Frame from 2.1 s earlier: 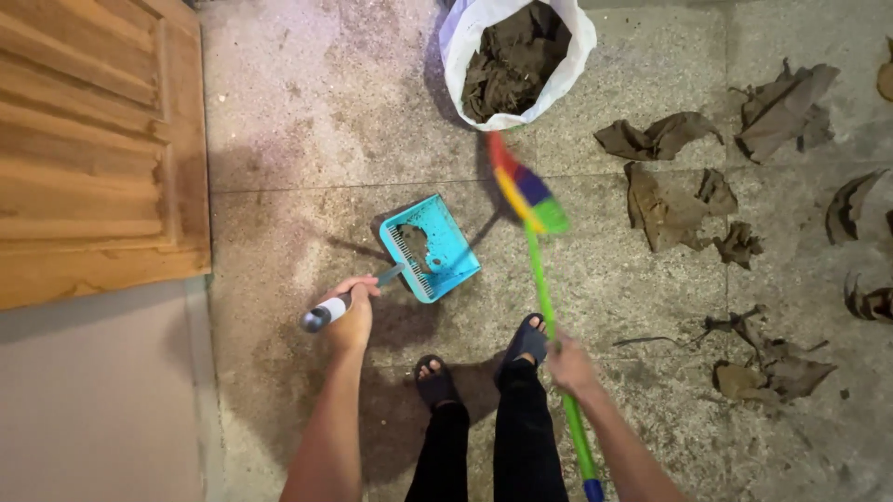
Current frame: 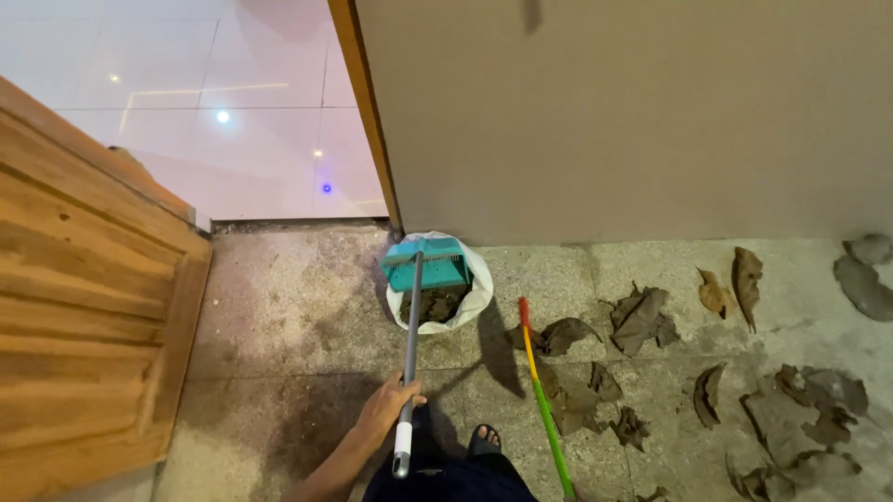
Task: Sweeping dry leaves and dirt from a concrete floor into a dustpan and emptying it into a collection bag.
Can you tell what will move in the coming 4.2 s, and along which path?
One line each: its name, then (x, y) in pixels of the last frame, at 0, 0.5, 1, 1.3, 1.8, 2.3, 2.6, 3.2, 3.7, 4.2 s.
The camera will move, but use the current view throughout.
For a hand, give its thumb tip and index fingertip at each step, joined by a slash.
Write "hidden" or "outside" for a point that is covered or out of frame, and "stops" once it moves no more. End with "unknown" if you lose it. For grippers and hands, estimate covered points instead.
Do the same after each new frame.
turquoise long-handled dustpan: (424, 268) (423, 282) (424, 281) (422, 269) (416, 266) (448, 281) (447, 282) (375, 333) (178, 453) outside
multicolored broom with green handle: hidden hidden (493, 272) (409, 244) (393, 257) (407, 260) (444, 312) (388, 253) (225, 358) (53, 444)
left hand: (425, 401)/(419, 394) (422, 424)/(438, 406) (432, 422)/(437, 407) (436, 410)/(442, 396) (438, 410)/(429, 404) (453, 422)/(447, 416) (448, 426)/(447, 419) (327, 362)/(321, 370) (172, 467)/(174, 476) outside

